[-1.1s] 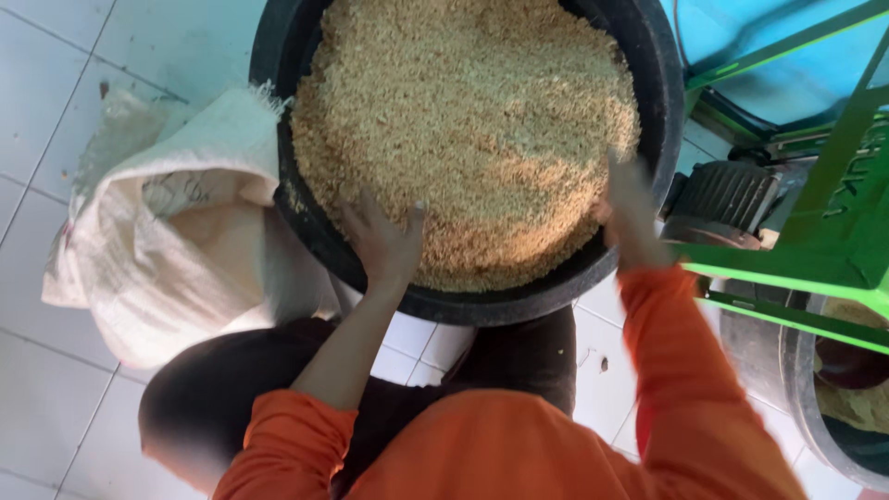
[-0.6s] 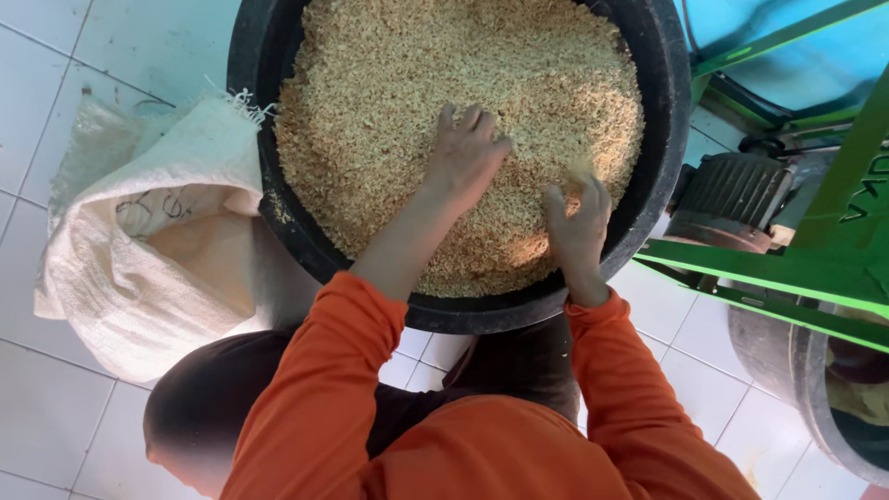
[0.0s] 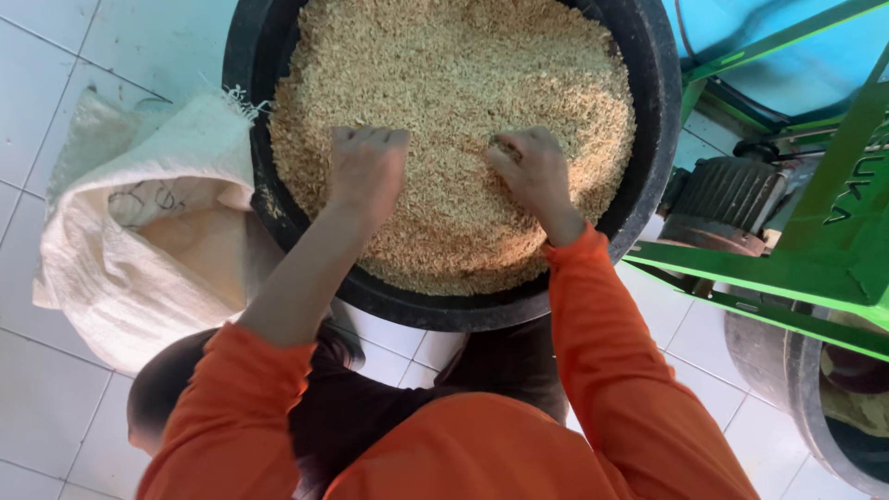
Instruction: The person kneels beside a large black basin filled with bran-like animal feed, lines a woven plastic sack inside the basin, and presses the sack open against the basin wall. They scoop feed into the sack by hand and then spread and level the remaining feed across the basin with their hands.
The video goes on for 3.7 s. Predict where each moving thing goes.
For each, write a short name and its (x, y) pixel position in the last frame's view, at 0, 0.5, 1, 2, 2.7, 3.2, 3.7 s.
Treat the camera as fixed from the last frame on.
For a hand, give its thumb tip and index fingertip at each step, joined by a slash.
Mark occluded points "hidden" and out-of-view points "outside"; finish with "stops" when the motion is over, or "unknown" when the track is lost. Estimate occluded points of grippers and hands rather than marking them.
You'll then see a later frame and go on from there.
pinch of bran-like feed: (496, 143) (535, 159) (535, 173) (379, 214) (397, 214) (439, 145) hidden
left hand: (390, 154)/(405, 142) (401, 187)/(403, 181) (527, 175)/(530, 167) (380, 219)/(379, 210) (394, 221)/(396, 212) (438, 152)/(438, 144) (526, 128)/(525, 61)
right hand: (494, 152)/(501, 142) (525, 161)/(532, 159) (539, 175)/(539, 167) (611, 36)/(614, 43) (589, 42)/(582, 16) (579, 41)/(582, 37) (587, 77)/(575, 70)

